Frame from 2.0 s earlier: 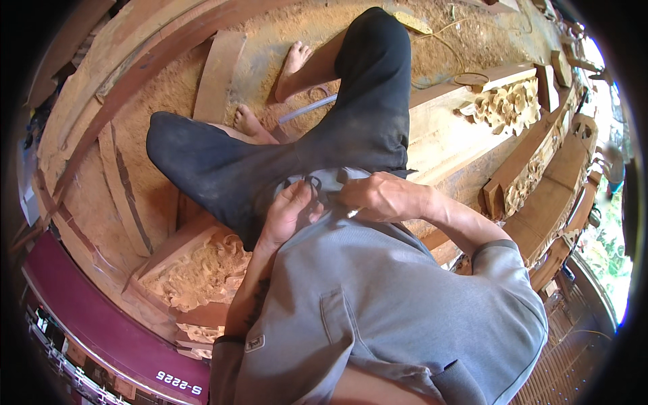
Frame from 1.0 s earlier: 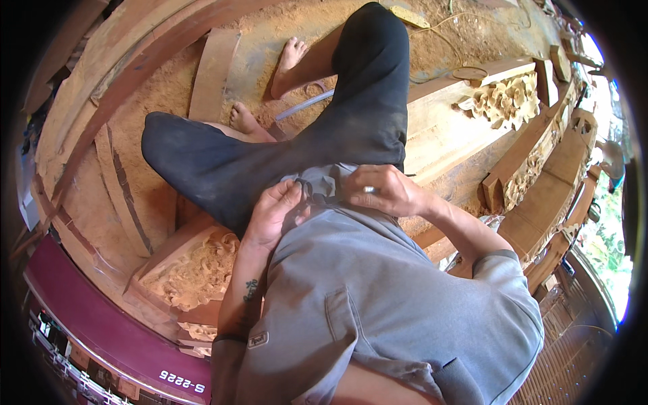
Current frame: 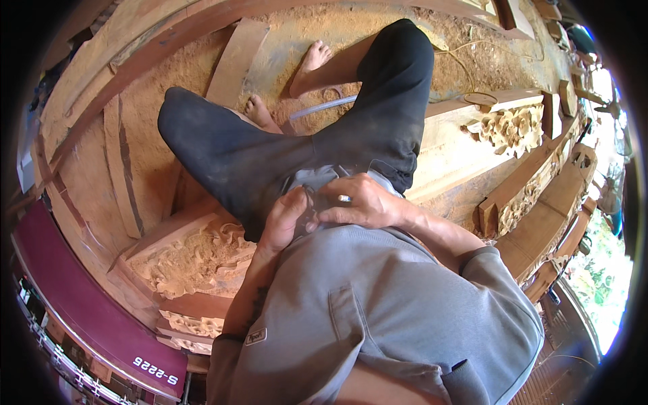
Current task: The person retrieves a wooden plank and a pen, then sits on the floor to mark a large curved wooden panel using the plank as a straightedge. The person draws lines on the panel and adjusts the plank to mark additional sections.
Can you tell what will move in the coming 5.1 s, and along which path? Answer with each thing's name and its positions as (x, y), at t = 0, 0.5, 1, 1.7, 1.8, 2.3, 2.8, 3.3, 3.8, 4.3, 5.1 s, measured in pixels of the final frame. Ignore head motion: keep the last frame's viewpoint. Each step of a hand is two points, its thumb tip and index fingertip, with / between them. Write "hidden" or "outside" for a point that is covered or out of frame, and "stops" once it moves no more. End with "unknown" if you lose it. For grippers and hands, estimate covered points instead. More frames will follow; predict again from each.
blue and white pen: (344, 198) (359, 182) (368, 183) (369, 189) (372, 186) (342, 200) (365, 197) (378, 187) (361, 205) (365, 172) (341, 193)
left hand: (302, 193)/(312, 205) (305, 186)/(313, 197) (321, 188)/(326, 202) (337, 188)/(340, 204) (335, 187)/(340, 201) (337, 189)/(337, 198) (334, 185)/(338, 200) (351, 203)/(340, 192) (346, 207)/(342, 195) (354, 193)/(346, 181) (341, 187)/(336, 180)
right hand: (324, 221)/(319, 199) (339, 212)/(333, 198) (341, 201)/(339, 191) (343, 203)/(340, 186) (346, 200)/(343, 185) (353, 205)/(351, 196) (352, 201)/(355, 194) (360, 191)/(356, 194) (369, 207)/(348, 195) (353, 183)/(344, 177) (350, 189)/(330, 171)

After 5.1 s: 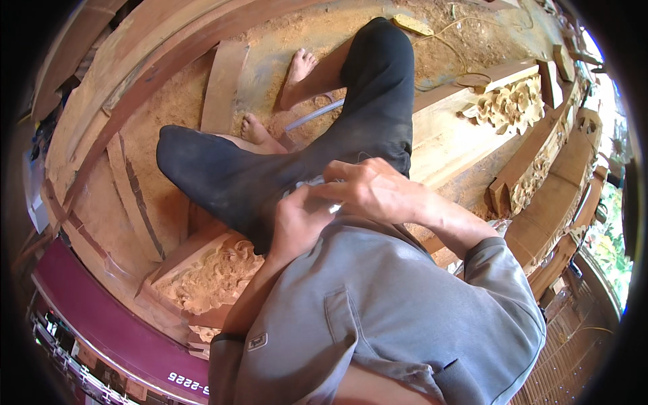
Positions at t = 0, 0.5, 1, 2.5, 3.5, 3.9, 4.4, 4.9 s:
blue and white pen: (334, 209) (362, 183) (390, 209) hidden hidden (81, 298) hidden hidden
left hand: (335, 201)/(331, 194) (330, 203)/(326, 193) (325, 200)/(323, 193) (217, 161)/(205, 153) (85, 295)/(91, 298) (55, 278)/(63, 282) (64, 138)/(69, 137) (79, 137)/(78, 123)
right hand: (343, 203)/(320, 189) (346, 203)/(333, 196) (386, 198)/(387, 195) (286, 65)/(303, 56) (77, 295)/(77, 279) (78, 300)/(85, 294) (109, 124)/(126, 129) (162, 41)/(177, 24)

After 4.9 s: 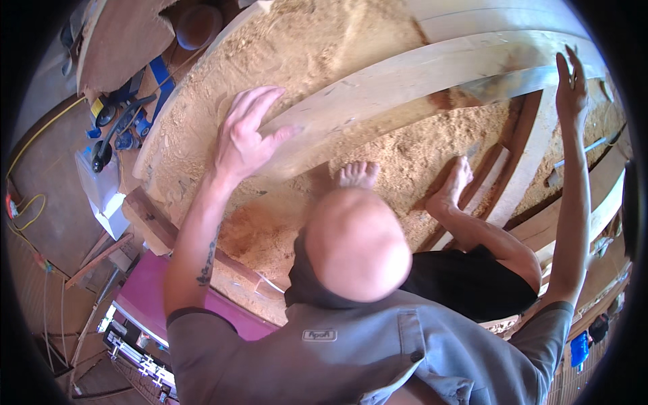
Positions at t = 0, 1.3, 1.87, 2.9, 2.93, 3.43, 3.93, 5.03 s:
blue and white pen: hidden (565, 64) (564, 103) (548, 89) (548, 91) (541, 90) (534, 88) (521, 62)
long curved wooden plank: (471, 56) (452, 61) (490, 51) (483, 66) (483, 68) (429, 67) (477, 44) (476, 24)
left hand: (301, 128)/(282, 90) (271, 174)/(258, 137) (308, 155)/(309, 124) (417, 126)/(439, 70) (417, 128)/(441, 72) (411, 116)/(433, 62) (408, 99)/(428, 68) unknown
right hand: (564, 61)/(572, 51) (541, 39)/(567, 61) (553, 79)/(568, 100) (532, 67)/(545, 74) (534, 70)/(544, 75) (528, 57)/(545, 68) (525, 72)/(538, 83) (496, 40)/(525, 58)

